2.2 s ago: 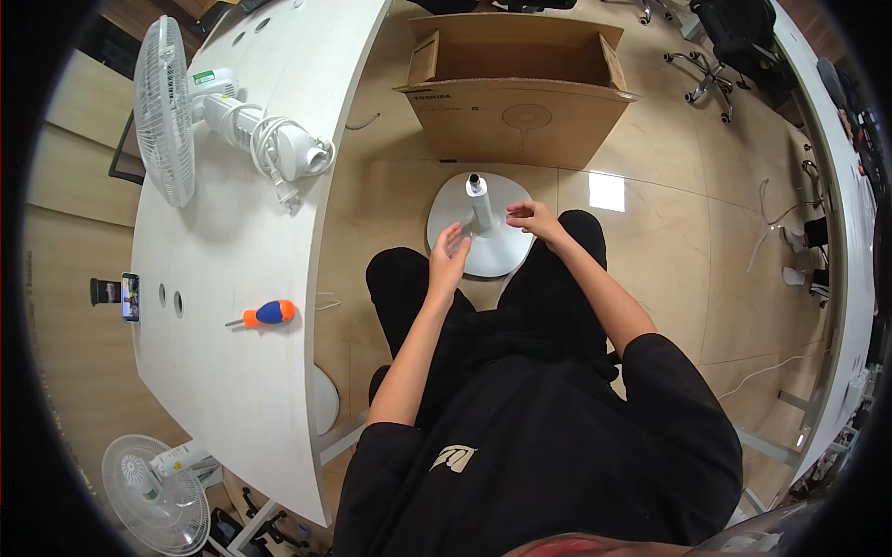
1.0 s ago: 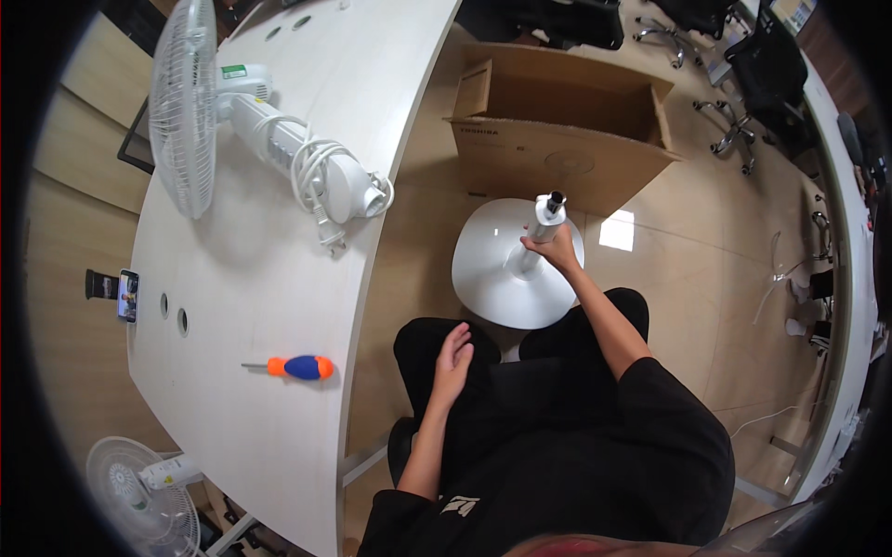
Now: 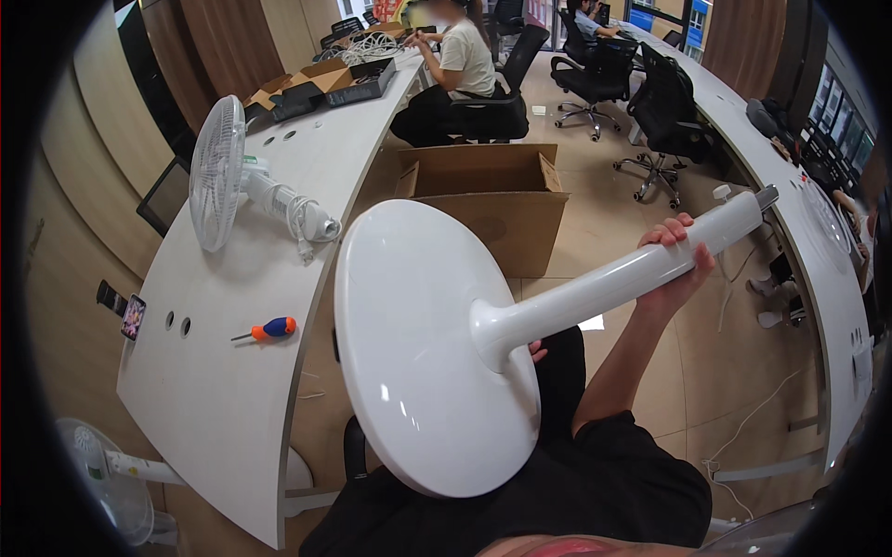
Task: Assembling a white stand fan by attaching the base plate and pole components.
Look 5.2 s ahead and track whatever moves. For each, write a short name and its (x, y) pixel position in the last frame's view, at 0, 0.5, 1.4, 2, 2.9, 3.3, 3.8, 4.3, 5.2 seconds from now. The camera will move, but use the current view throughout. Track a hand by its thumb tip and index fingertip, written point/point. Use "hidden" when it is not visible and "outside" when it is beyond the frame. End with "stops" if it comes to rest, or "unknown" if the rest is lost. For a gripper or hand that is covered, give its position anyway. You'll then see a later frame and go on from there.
white fan base plate with black underside: (443, 345) (450, 358) (436, 364) (444, 348) (439, 344) (443, 344) stops
white fan pole: (620, 281) (528, 300) hidden hidden hidden hidden hidden hidden hidden
left hand: (459, 333)/(489, 329) (404, 363)/(434, 351) (362, 386)/(386, 398) (361, 355)/(382, 372) (372, 356)/(380, 364) (373, 355)/(380, 364) (376, 355)/(379, 359) stops
right hand: (705, 251)/(689, 221) (578, 252)/(560, 253) (513, 308)/(505, 322) (517, 309)/(517, 319) (513, 319)/(528, 312) (440, 353)/(450, 325) (435, 361)/(437, 335) (440, 364)/(427, 342) (457, 357)/(433, 355)

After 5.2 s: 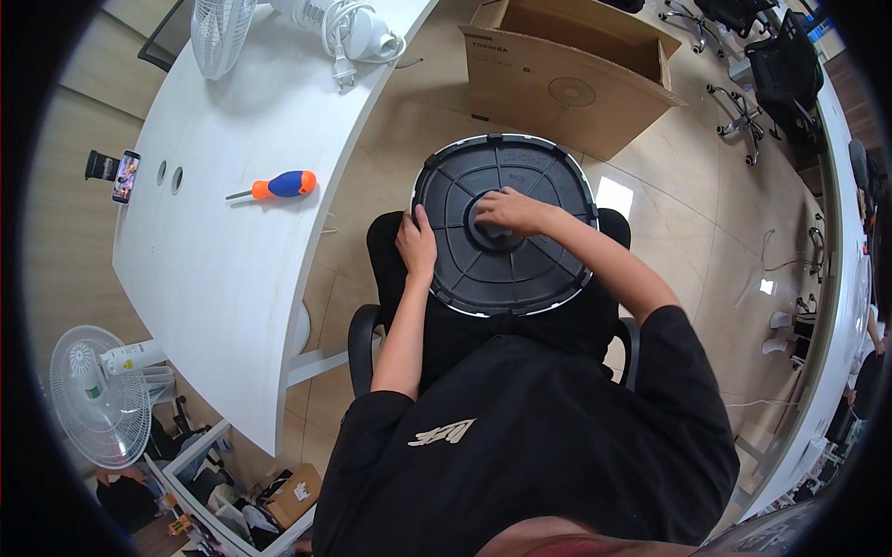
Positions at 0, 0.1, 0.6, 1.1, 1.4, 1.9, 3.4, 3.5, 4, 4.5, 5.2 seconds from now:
gray star-shaped knob screw: (492, 220) (491, 221) (495, 219) (502, 219) (504, 218) (500, 219) (505, 214) (504, 214) (505, 216) (507, 211) (508, 208)
left hand: (417, 207)/(412, 209) (417, 206)/(412, 209) (421, 207)/(412, 208) (497, 226)/(493, 202) (498, 215)/(495, 200) (460, 207)/(468, 208) (442, 185)/(462, 201) (411, 185)/(430, 211) (479, 188)/(482, 170) (455, 187)/(466, 203) (512, 230)/(496, 187)
right hand: (507, 232)/(479, 222) (504, 233)/(474, 233) (489, 224)/(493, 206) (496, 245)/(510, 197) (494, 248)/(513, 196) (491, 251)/(513, 197) (492, 250)/(524, 191) (493, 251)/(526, 191) unknown

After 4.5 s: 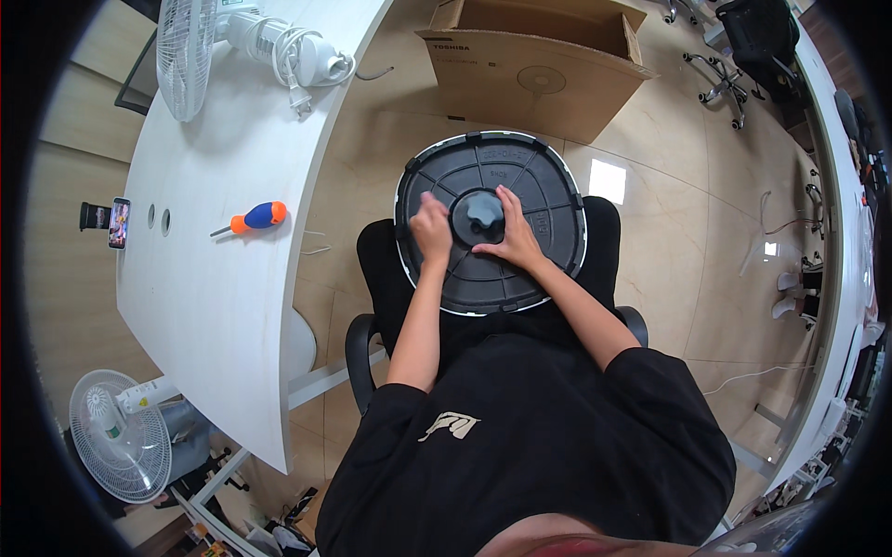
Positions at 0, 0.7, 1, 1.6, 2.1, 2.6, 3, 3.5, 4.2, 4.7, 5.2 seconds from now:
gray star-shaped knob screw: (484, 210) (484, 207) (482, 202) (440, 217) (286, 176) (234, 159) (215, 171) (205, 186) stops
left hand: (428, 194)/(443, 207) (492, 228)/(470, 188) (493, 222)/(463, 184) (467, 228)/(422, 193) (321, 178)/(285, 145) (259, 163)/(229, 145) (237, 172)/(207, 159) (404, 221)/(385, 207) (408, 213)/(402, 220) (425, 220)/(438, 230) (465, 238)/(471, 238)

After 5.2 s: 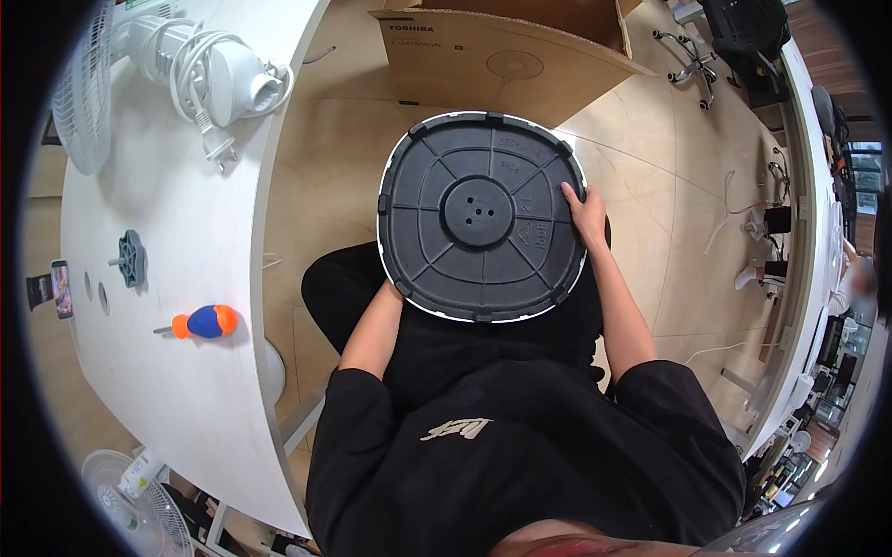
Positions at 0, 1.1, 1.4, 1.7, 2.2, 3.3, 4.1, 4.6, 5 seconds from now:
white fan base plate with black underside: (482, 216) (579, 245) (577, 242) (587, 230) hidden (275, 529) (225, 449) (221, 436) (221, 438)
left hand: (447, 238)/(451, 235) (474, 219)/(494, 217) (454, 230)/(466, 218) (400, 373)/(377, 287) unknown
right hand: (561, 185)/(578, 193) (674, 235)/(664, 242) (688, 226)/(669, 227) (755, 204)/(712, 172) (835, 108)/outside (111, 379)/(118, 384) (160, 322)/(131, 283) (160, 314)/(131, 289) (164, 319)/(136, 306)

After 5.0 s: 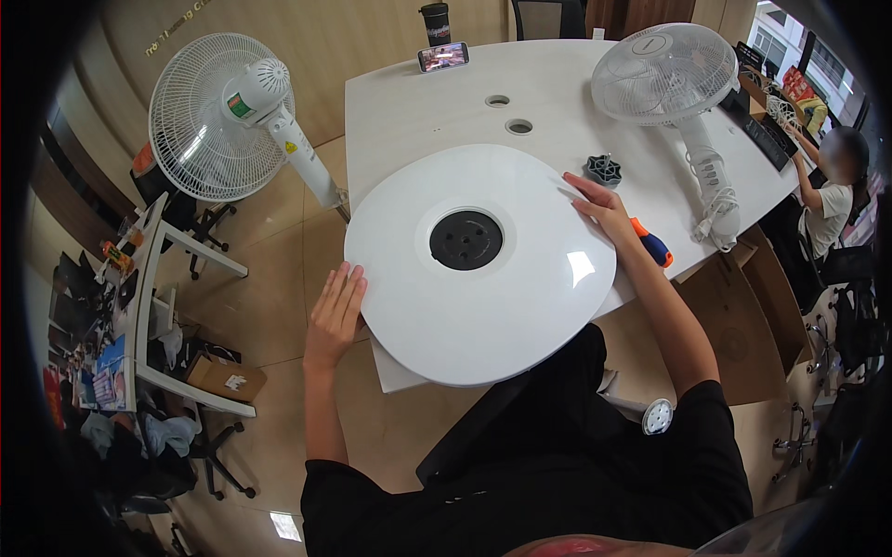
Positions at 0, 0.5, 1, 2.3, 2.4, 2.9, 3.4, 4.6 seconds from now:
white fan base plate with black underside: (478, 259) (475, 261) (468, 268) (467, 258) (468, 257) (476, 253) (507, 266) (507, 266)
white fan pole: (645, 414) (645, 414) (645, 414) (645, 414) (645, 414) (645, 414) (653, 417) (620, 401)
left hand: (353, 300)/(362, 278) (348, 304)/(356, 282) (350, 317)/(357, 295) (353, 307)/(360, 285) (353, 307)/(361, 283) (371, 327)/(389, 292) (620, 422)/(623, 416) (624, 401)/(624, 391)
right hand: (573, 204)/(565, 177) (569, 209)/(558, 183) (568, 215)/(557, 194) (562, 199)/(552, 182) (560, 205)/(550, 187) (576, 241)/(568, 222) (670, 413)/(685, 399) (659, 368)/(669, 357)

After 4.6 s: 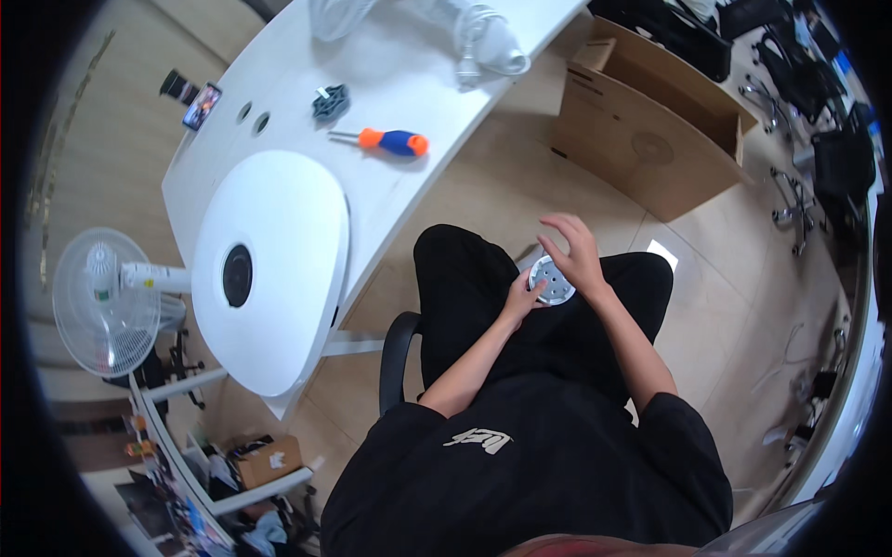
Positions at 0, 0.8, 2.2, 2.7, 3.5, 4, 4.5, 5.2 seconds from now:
white fan pole: (549, 278) (533, 268) (539, 275) stops
orange and blue screwdriver: (387, 141) (599, 169) (575, 259) (579, 258) (550, 252) stops
left hand: (547, 280)/(545, 268) (527, 267)/(521, 253) (541, 272)/(539, 255) stops
right hand: (542, 240)/(546, 222) (627, 188)/(619, 166) (583, 259)/(587, 245) (587, 257)/(590, 244) (547, 253)/(554, 235) (554, 256)/(554, 229) (559, 248)/(555, 226) (553, 245)/(554, 226)

